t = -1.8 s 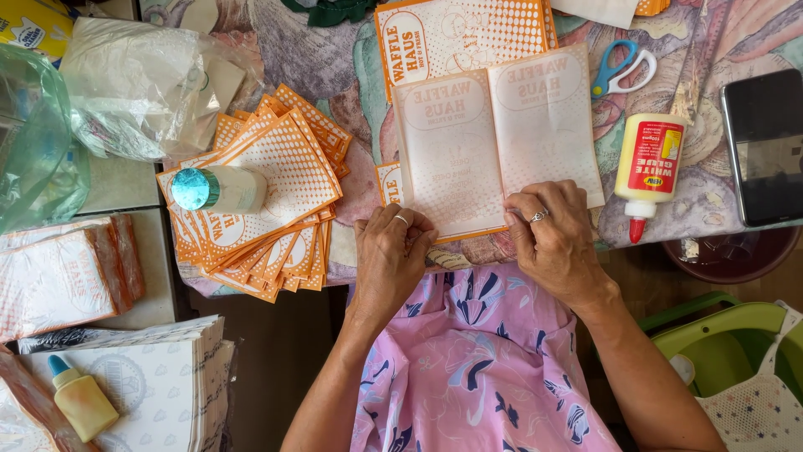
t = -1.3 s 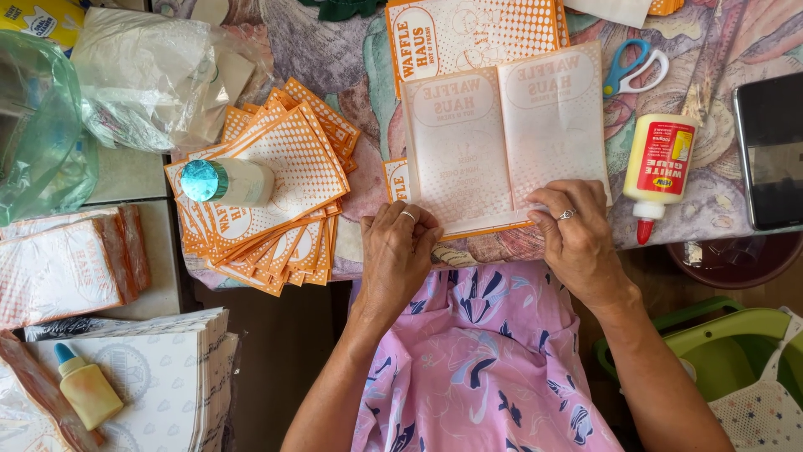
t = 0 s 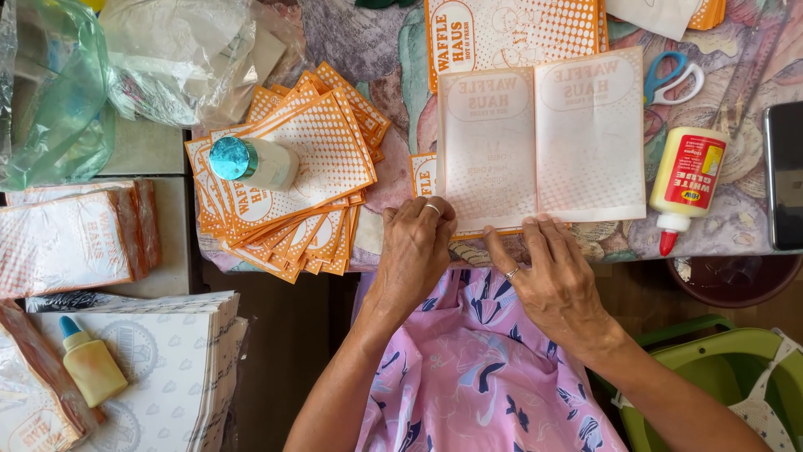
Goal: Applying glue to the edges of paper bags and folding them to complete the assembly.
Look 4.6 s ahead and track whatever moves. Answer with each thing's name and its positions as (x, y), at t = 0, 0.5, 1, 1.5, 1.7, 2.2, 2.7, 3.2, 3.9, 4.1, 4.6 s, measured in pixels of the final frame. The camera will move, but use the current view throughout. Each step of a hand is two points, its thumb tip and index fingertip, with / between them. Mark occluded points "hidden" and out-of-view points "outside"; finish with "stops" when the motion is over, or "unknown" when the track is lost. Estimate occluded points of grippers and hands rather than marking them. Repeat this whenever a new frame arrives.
orange and white Waffle Haus paper bag: (540, 142) (536, 142) (537, 142) (539, 141) (540, 140) (536, 139) (537, 138) (539, 139) (536, 140) (536, 138) (500, 146)
left hand: (454, 223)/(451, 221) (451, 221)/(452, 222) (416, 218)/(425, 203) (455, 219)/(458, 218) (480, 220)/(461, 210) (464, 218)/(454, 209) (464, 220)/(455, 209) (484, 251)/(507, 238) (500, 252)/(520, 225) stops
right hand: (523, 256)/(487, 231) (513, 258)/(481, 228) (498, 244)/(462, 217) (493, 261)/(461, 238) (518, 258)/(488, 227) (616, 268)/(594, 212) (597, 261)/(570, 218) (604, 259)/(584, 214) (611, 270)/(598, 219) (622, 269)/(618, 209) (585, 223)/(612, 193)

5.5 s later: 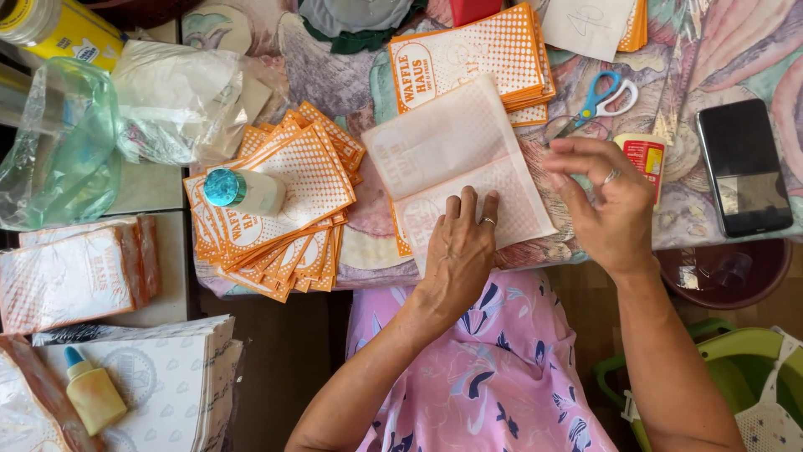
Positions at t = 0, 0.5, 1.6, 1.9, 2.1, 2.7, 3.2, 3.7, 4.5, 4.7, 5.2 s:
left hand: (482, 235)/(491, 199) (497, 237)/(487, 208) (505, 250)/(491, 250) (505, 250)/(491, 250) (506, 250)/(491, 250) (505, 248)/(489, 244) (511, 248)/(514, 236) (513, 255)/(514, 234) (505, 269)/(504, 249) (504, 261)/(496, 259) (504, 250)/(493, 253)
right hand: (554, 171)/(545, 158) (533, 253)/(527, 241) (527, 247)/(531, 247) (527, 249)/(530, 248) (526, 247)/(526, 242) (528, 252)/(531, 243) (545, 245)/(534, 242) (526, 255)/(532, 237) (529, 263)/(528, 253) (530, 259)/(525, 254) (533, 251)/(534, 248)

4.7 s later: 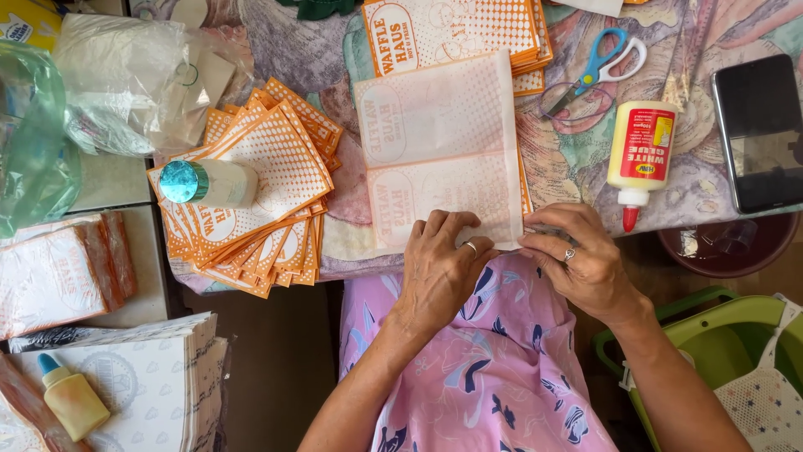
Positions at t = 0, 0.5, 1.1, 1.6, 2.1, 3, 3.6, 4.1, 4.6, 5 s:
left hand: (496, 250)/(488, 247) (496, 237)/(485, 240) (498, 237)/(484, 238) (499, 240)/(482, 237) (457, 258)/(441, 237) (427, 246)/(410, 253) (463, 255)/(451, 249) (458, 252)/(443, 252) stops
right hand: (525, 246)/(519, 241) (528, 237)/(530, 233) (525, 232)/(532, 236) (522, 247)/(514, 248) (516, 263)/(494, 250) (500, 264)/(458, 254) (503, 264)/(471, 251) (500, 262)/(468, 253) (502, 261)/(471, 256) (522, 249)/(505, 235)

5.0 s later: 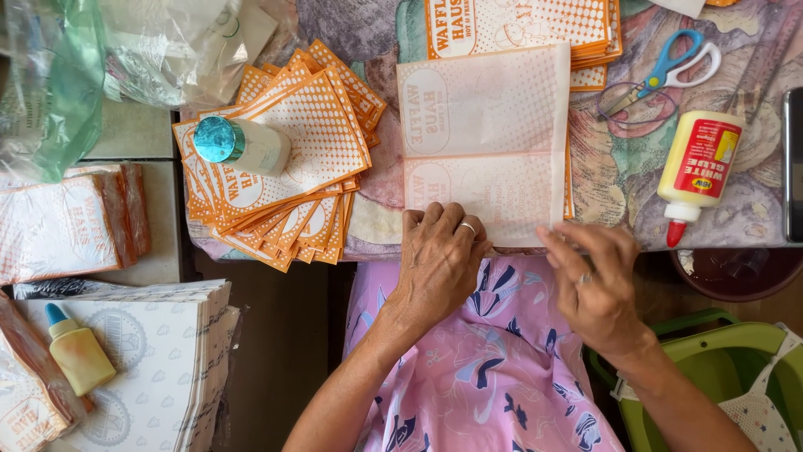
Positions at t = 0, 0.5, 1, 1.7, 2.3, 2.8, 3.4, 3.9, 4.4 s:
left hand: (488, 245)/(475, 243) (523, 248)/(512, 245) (523, 244)/(511, 243) (520, 237)/(510, 243) (499, 241)/(489, 238) (479, 237)/(468, 234) (465, 238)/(456, 227) (436, 235)/(436, 227) (436, 235)/(437, 223)
right hand: (555, 250)/(540, 233) (543, 247)/(548, 245) (543, 240)/(549, 240) (593, 236)/(567, 221) (530, 270)/(509, 253) (520, 268)/(494, 251) (516, 268)/(484, 251) (521, 264)/(476, 243) (518, 264)/(466, 244)

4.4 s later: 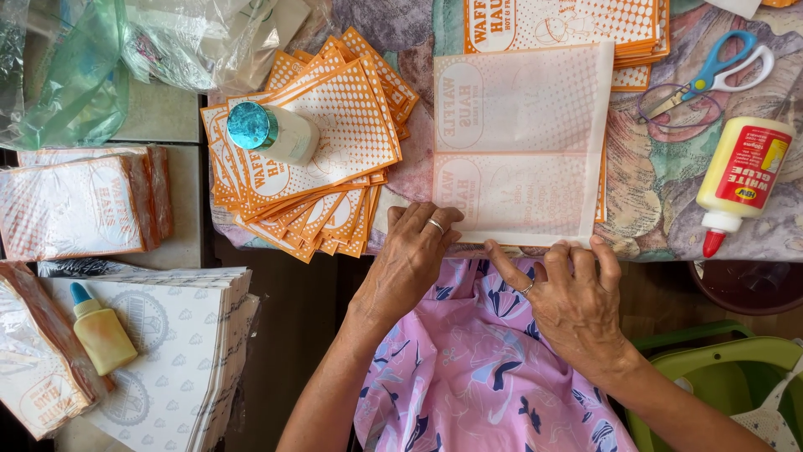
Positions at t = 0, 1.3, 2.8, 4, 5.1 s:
orange and white Waffle Haus paper bag: (518, 151) (517, 148) (516, 147) (496, 129) (495, 124)
white glue bottle with red label and nozzle: (743, 176) (743, 176) (743, 176) (732, 177) (677, 116)
left hand: (461, 232)/(463, 219) (470, 268)/(495, 243) (498, 249)/(445, 231) (542, 194)/(551, 146) (555, 210)/(544, 148)
right hand: (544, 264)/(491, 242) (557, 262)/(510, 242) (575, 264)/(541, 250) (715, 186)/(785, 154) (648, 129)/(702, 93)

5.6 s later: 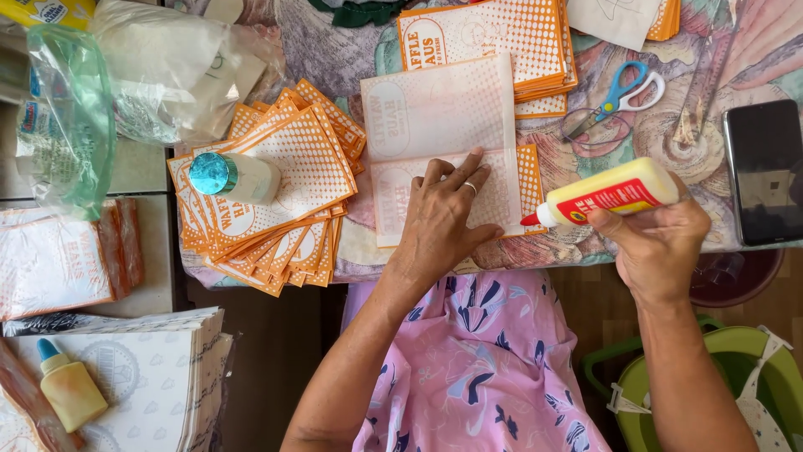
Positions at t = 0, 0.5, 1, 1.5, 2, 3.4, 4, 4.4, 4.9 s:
orange and white Waffle Haus paper bag: (440, 153) (444, 152) (443, 152) (446, 152) (445, 152) (453, 185) (453, 176) (453, 174) (465, 184)
white glue bottle with red label and nozzle: (605, 196) (574, 217) (483, 230) (556, 199) (646, 180) stops
left hand: (497, 236)/(487, 170) (464, 204)/(488, 169) (452, 180)/(484, 164) (456, 174)/(481, 163) (468, 187)/(477, 179) (447, 234)/(457, 213) (432, 228)/(460, 201) (444, 220)/(456, 198) (452, 213)/(451, 208)
right hand: (593, 210)/(626, 183) (561, 229)/(590, 212) (477, 249)/(499, 221) (561, 210)/(588, 181) (568, 217)/(526, 198) (522, 227)/(516, 223) (514, 223)/(505, 217) (514, 216)/(504, 210) (543, 215)/(538, 191)

